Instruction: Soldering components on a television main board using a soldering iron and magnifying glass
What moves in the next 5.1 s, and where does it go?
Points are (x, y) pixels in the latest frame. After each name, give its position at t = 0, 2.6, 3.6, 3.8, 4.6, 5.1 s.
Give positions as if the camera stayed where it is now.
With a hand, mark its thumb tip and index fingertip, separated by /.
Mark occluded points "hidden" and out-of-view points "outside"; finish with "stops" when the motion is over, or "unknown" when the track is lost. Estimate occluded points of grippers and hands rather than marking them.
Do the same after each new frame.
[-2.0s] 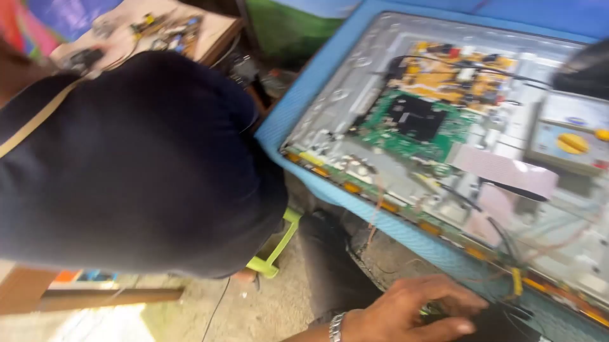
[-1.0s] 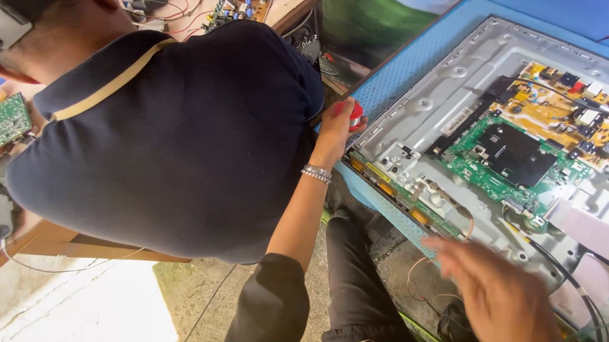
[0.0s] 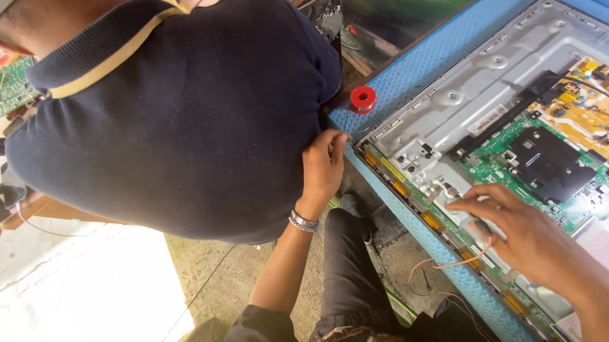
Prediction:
blue-handled soldering iron: hidden (565, 229) (458, 136) (494, 126) (436, 153) (439, 143)
left hand: (347, 135)/(353, 138) (357, 148)/(355, 149) stops
right hand: (490, 228)/(449, 205) (519, 234)/(536, 208) (460, 129)/(446, 129) (507, 112)/(487, 119) (418, 148)/(419, 140) (426, 138)/(420, 137)

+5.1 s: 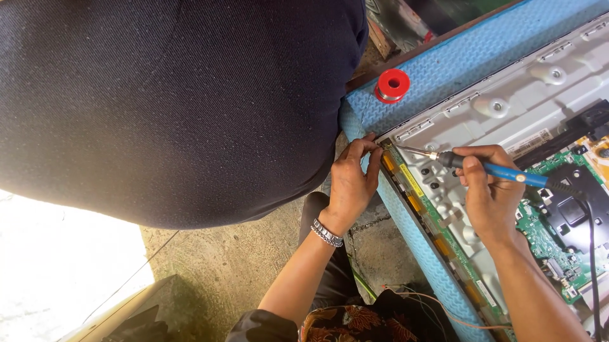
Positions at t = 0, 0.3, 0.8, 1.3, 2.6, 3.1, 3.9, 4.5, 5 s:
blue-handled soldering iron: (483, 166) (523, 186) (587, 109) (499, 190) hidden hidden (513, 185) (482, 174) (477, 175)
right hand: (470, 157)/(460, 152) (519, 177)/(512, 167) outside/(592, 106) (488, 177)/(495, 167) unknown

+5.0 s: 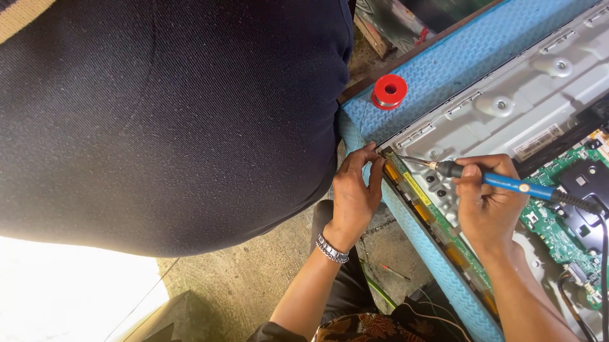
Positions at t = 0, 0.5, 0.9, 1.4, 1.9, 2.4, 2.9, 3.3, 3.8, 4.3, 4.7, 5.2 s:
right hand: (471, 163)/(464, 163) (465, 165)/(459, 164) (464, 167)/(458, 164) (464, 167)/(459, 164) (461, 168)/(457, 167) (461, 168)/(458, 167) (461, 170)/(458, 169) (462, 174)/(455, 174) (460, 173)/(452, 175) (465, 171)/(461, 169) stops

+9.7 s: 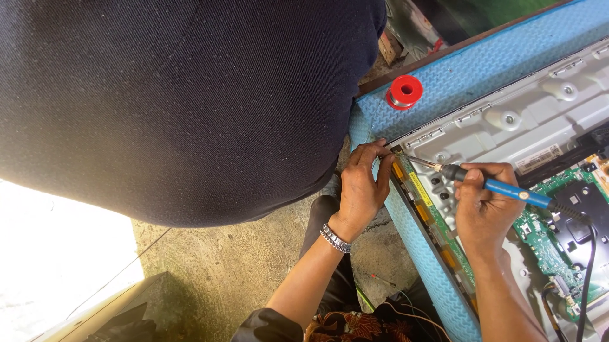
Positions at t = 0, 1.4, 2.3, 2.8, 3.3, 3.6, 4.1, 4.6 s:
blue-handled soldering iron: (486, 182) (486, 183) (488, 182) (488, 183) (492, 182) (540, 185) (525, 112) (576, 107)
right hand: (473, 168)/(469, 169) (474, 167)/(469, 169) (475, 167)/(470, 170) (474, 167)/(470, 170) (478, 166)/(473, 169) (533, 166)/(523, 172) (527, 99)/(526, 90) (560, 99)/(557, 89)

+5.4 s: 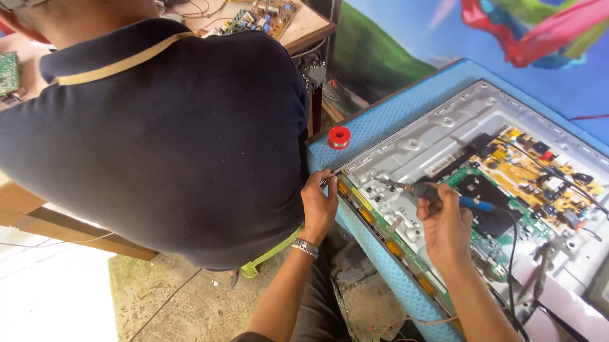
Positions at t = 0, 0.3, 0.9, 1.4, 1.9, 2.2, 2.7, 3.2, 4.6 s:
blue-handled soldering iron: (447, 198) (443, 341) (466, 303) (396, 174) (402, 176) (402, 177) (399, 177) (398, 178) (404, 166)
right hand: (442, 184)/(426, 189) (413, 321)/(408, 300) (444, 291)/(440, 267) (380, 173)/(381, 164) (388, 169)/(388, 173) (387, 169)/(387, 173) (384, 169)/(385, 175) (383, 169)/(384, 175) (394, 162)/(387, 168)

